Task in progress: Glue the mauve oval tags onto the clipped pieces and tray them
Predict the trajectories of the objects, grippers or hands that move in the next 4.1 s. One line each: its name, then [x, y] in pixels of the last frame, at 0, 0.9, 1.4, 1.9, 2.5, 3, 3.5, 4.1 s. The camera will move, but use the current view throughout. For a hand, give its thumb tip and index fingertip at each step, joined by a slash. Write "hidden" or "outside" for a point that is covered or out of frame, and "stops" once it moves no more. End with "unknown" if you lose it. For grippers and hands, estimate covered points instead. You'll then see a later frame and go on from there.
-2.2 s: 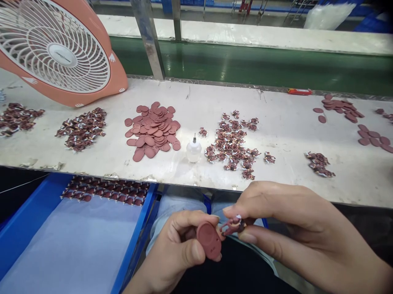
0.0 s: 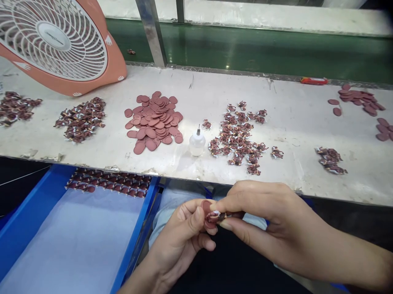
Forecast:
mauve oval tag: [208, 214] [208, 217] [219, 244] [210, 216] [208, 203] [206, 206] [199, 211] [198, 208]
small brown and white figure piece: [217, 216] [215, 224] hidden hidden [213, 207] [212, 211] [202, 207] [199, 204]
left hand: [205, 210]/[213, 213] [207, 213]/[214, 213] [222, 266]/[218, 227] [206, 216]/[216, 209] [211, 204]/[212, 203] [204, 202]/[209, 206] [193, 203]/[205, 205] [188, 196]/[203, 202]
right hand: [228, 223]/[216, 223] [227, 230]/[221, 237] unknown

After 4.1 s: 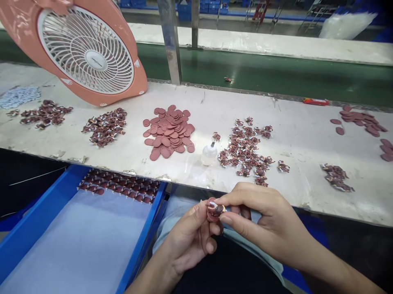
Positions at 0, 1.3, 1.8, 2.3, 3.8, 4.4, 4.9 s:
mauve oval tag: [213, 212] [96, 201] [100, 199] [107, 192] stops
small brown and white figure piece: [216, 208] [93, 202] [97, 199] [103, 191] stops
mauve oval tag: hidden hidden hidden hidden [201, 187] [231, 231] [208, 191]
clear glue bottle with needle tip: [209, 155] [209, 155] [209, 155] [209, 155] [231, 180] [246, 216] [270, 197]
left hand: [205, 201]/[216, 208] [99, 198]/[96, 199] [105, 196]/[100, 196] [99, 189]/[93, 191] [201, 184]/[193, 187] [229, 247]/[229, 243] [203, 187]/[210, 183]

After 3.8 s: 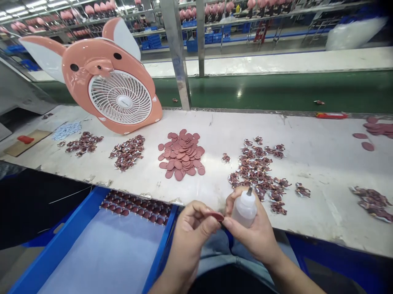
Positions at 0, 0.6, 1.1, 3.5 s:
mauve oval tag: [214, 216] [248, 270] [221, 221] [230, 234]
clear glue bottle with needle tip: [244, 209] [264, 252] [290, 229] hidden
left hand: [213, 214]/[206, 215] [247, 290]/[248, 283] [216, 217]/[223, 211] [227, 240]/[230, 222]
right hand: [227, 214]/[234, 200] [252, 282]/[248, 249] [286, 231]/[276, 210] unknown

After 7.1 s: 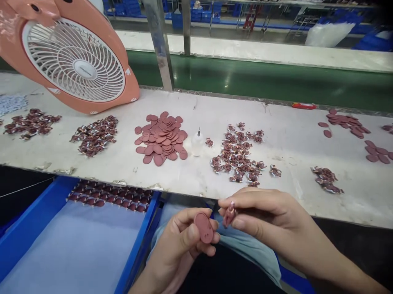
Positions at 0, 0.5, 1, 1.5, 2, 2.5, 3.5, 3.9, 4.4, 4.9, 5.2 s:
mauve oval tag: [204, 228] [205, 233] [205, 233] [205, 232] [206, 231] [203, 226] [210, 246] [207, 221] [207, 221] [202, 225] [192, 226]
small brown and white figure piece: [230, 214] [213, 229] [212, 232] [210, 234] [212, 236] [207, 233] [190, 232] [204, 223] [210, 226] [204, 228] [189, 227]
left hand: [198, 224]/[209, 215] [200, 228]/[210, 230] [199, 227]/[206, 240] [200, 224]/[210, 232] [200, 223]/[211, 227] [199, 220]/[205, 225] [211, 255]/[211, 232] [205, 215]/[212, 216] [205, 216]/[211, 218] [196, 221]/[202, 223] [185, 220]/[195, 219]
right hand: [231, 221]/[222, 209] [219, 233]/[207, 226] [222, 232]/[207, 232] [219, 236]/[211, 238] [220, 235]/[213, 244] [217, 233]/[212, 243] [224, 261]/[228, 286] [223, 228]/[205, 226] [221, 229]/[209, 233] [216, 244]/[198, 222] [207, 227]/[193, 221]

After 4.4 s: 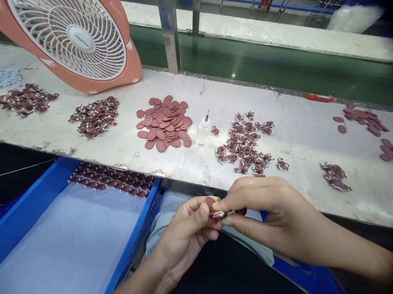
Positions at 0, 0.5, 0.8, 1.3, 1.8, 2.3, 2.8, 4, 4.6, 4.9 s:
mauve oval tag: [211, 209] [206, 212] [196, 212] [193, 205] [196, 203] [198, 202] [197, 203] [82, 199] [99, 196] [101, 196]
small brown and white figure piece: [220, 214] [211, 211] [198, 209] [194, 202] [196, 200] [197, 200] [197, 200] [79, 202] [96, 196] [97, 197]
left hand: [209, 204]/[215, 206] [200, 208]/[206, 210] [189, 206]/[198, 206] [185, 200]/[192, 206] [191, 198]/[193, 201] [196, 195]/[193, 200] [188, 196]/[197, 200] [92, 193]/[90, 194] [104, 192]/[100, 192] [105, 193]/[101, 193]
right hand: [226, 217]/[214, 220] [221, 232]/[204, 209] [213, 214]/[198, 208] [203, 208]/[188, 199] [202, 204]/[189, 201] [202, 203]/[191, 203] [201, 204]/[189, 201] [210, 197]/[199, 193] [214, 192]/[205, 187] [215, 188]/[203, 182]

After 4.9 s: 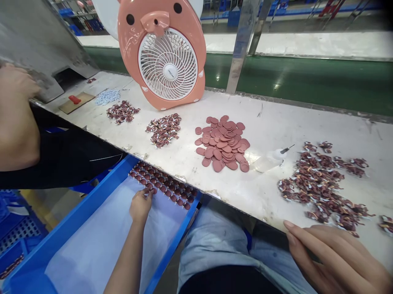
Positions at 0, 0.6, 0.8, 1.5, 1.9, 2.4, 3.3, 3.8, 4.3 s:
clear glue bottle with needle tip: [269, 161] [269, 161] [269, 161] [294, 235] [300, 268] [346, 276] hidden hidden outside
mauve oval tag: hidden hidden hidden [253, 227] [271, 228] [261, 225] [304, 257] [301, 257] [301, 255]
left hand: [153, 191]/[149, 189] [149, 183]/[144, 178] [193, 177]/[191, 164] [236, 222]/[246, 226] [272, 226]/[267, 216] [258, 227]/[255, 210] [305, 264]/[299, 236] stops
right hand: [291, 232]/[286, 225] [296, 207]/[307, 188] [262, 174]/[282, 150] [269, 232]/[279, 222] [276, 245]/[298, 250] [374, 265]/[321, 220] unknown

